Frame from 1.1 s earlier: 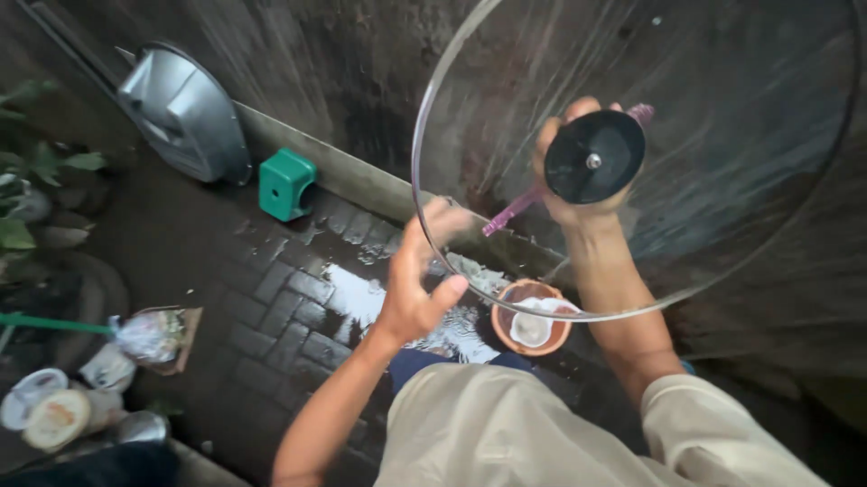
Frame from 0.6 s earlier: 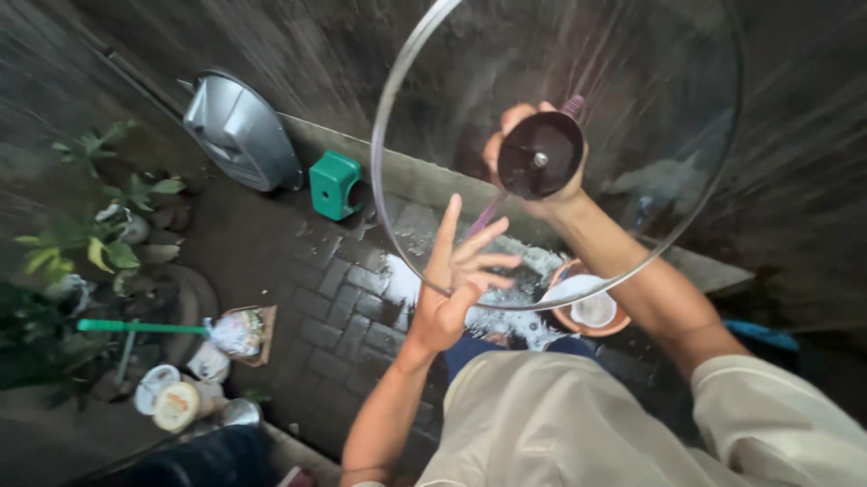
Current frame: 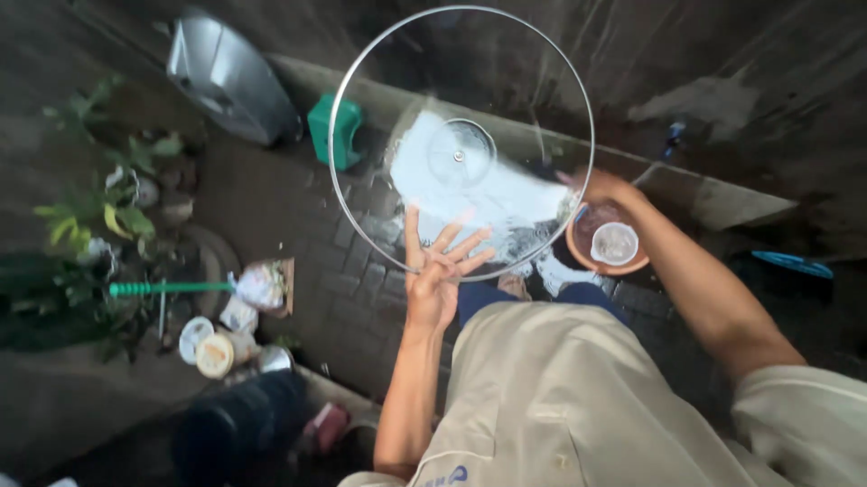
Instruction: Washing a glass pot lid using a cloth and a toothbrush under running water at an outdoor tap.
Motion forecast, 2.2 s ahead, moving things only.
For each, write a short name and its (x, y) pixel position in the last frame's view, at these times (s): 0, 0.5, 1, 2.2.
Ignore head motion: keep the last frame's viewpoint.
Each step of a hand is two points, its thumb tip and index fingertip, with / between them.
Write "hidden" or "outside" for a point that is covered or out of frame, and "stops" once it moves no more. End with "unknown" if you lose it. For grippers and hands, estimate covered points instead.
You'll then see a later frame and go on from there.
glass pot lid with black knob: (461, 146) (419, 182) (405, 220) (602, 213)
pink toothbrush: (558, 177) (658, 291) hidden (677, 237)
left hand: (449, 264)/(409, 198) (425, 271)/(391, 225) (413, 278)/(390, 248) (568, 261)/(566, 242)
right hand: (566, 184)/(567, 181) (651, 289)/(658, 302) (656, 298)/(652, 295) (672, 241)/(669, 234)

